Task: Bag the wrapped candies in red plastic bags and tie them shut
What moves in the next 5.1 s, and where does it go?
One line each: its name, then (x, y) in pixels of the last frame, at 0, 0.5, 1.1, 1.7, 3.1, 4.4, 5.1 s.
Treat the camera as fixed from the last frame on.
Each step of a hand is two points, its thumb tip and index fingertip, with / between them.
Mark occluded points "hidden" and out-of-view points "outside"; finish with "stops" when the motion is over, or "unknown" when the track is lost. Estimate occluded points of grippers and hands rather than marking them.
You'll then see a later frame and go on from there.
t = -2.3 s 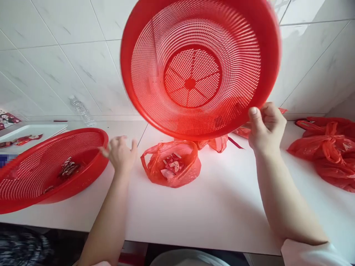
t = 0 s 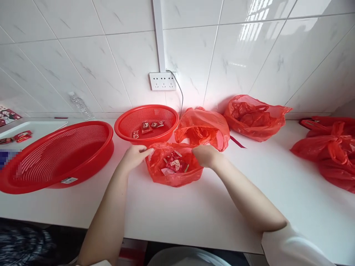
red plastic bag of candies: (174, 164) (173, 141) (199, 154) (184, 157) (189, 147) (187, 163) hidden
left hand: (154, 150)/(148, 157) (148, 109)/(142, 89) (208, 152)/(199, 145) (187, 121)/(193, 133) (162, 138)/(160, 139) (179, 167)/(181, 165) (179, 167)/(182, 168)
right hand: (201, 160)/(196, 159) (217, 128)/(215, 130) (207, 137)/(197, 138) (205, 137)/(205, 135) (217, 127)/(216, 129) (194, 166)/(192, 165) (267, 123)/(264, 123)

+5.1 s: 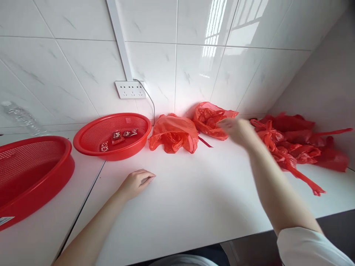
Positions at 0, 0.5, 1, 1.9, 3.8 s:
empty red plastic bag: hidden (177, 139) (158, 173) (156, 179) (156, 174)
left hand: (152, 178)/(156, 178) (150, 176)/(155, 173) (153, 175)/(156, 163) (152, 178)/(149, 167) (141, 184)/(147, 170)
right hand: (221, 128)/(219, 128) (178, 130)/(177, 131) (159, 173)/(154, 167) (164, 174)/(164, 171) unknown

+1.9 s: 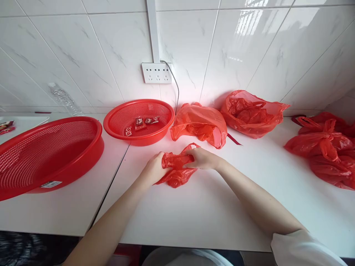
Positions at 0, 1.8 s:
left hand: (173, 167)/(170, 155) (163, 171)/(168, 158)

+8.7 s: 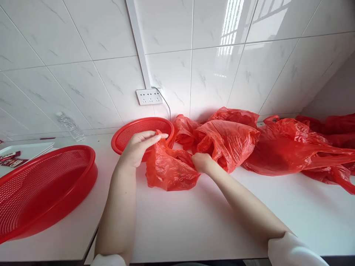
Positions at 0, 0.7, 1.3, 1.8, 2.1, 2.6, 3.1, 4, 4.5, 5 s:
red plastic bag of candies: (171, 168) (174, 172) (161, 172) (170, 171) (176, 174) (172, 173) (182, 178) (335, 111) hidden hidden
large crumpled red plastic bag: (286, 148) (286, 148) (286, 148) (286, 148) (286, 148) (286, 148) (286, 148) (286, 148) (276, 134) (268, 124)
left hand: (161, 136)/(165, 135) (177, 139)/(177, 143) (175, 152)/(176, 145) (166, 156)/(177, 156) (167, 142)/(170, 141) (166, 153)/(167, 152) (153, 168)/(152, 171) (156, 166)/(156, 170) (156, 167)/(157, 172) (160, 171)/(159, 177)
right hand: (196, 166)/(194, 166) (172, 142)/(160, 144) (176, 163)/(174, 163) (169, 140)/(162, 140) (174, 150)/(166, 140) (188, 150)/(191, 159) (199, 166)/(198, 160) outside unknown

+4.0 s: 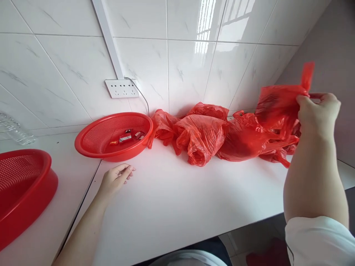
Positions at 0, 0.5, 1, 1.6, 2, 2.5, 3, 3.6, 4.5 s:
large crumpled red plastic bag: (244, 139) (239, 128) (235, 120) (229, 124) stops
empty red plastic bag: hidden hidden hidden (168, 138) (168, 148) (158, 155) (148, 156) (143, 170) (144, 167)
left hand: (133, 167)/(133, 171) (133, 168)/(134, 173) (138, 172)/(137, 178) (140, 176)/(141, 183) (133, 169)/(137, 168) (143, 158)/(147, 156) (130, 154)/(133, 150) (122, 155)/(129, 155) (122, 156)/(119, 168)

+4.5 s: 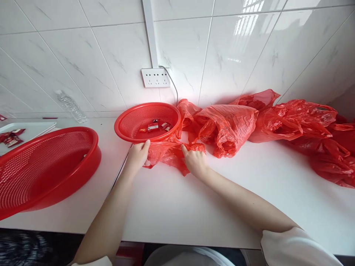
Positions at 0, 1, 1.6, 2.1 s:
empty red plastic bag: (169, 155) (175, 160) (178, 166) (180, 165)
left hand: (151, 141)/(148, 152) (170, 165)/(163, 158) (169, 171)/(166, 158) (168, 159)/(170, 155)
right hand: (184, 159)/(183, 147) (180, 156)/(184, 160) (200, 169)/(189, 159) (193, 163)/(188, 156)

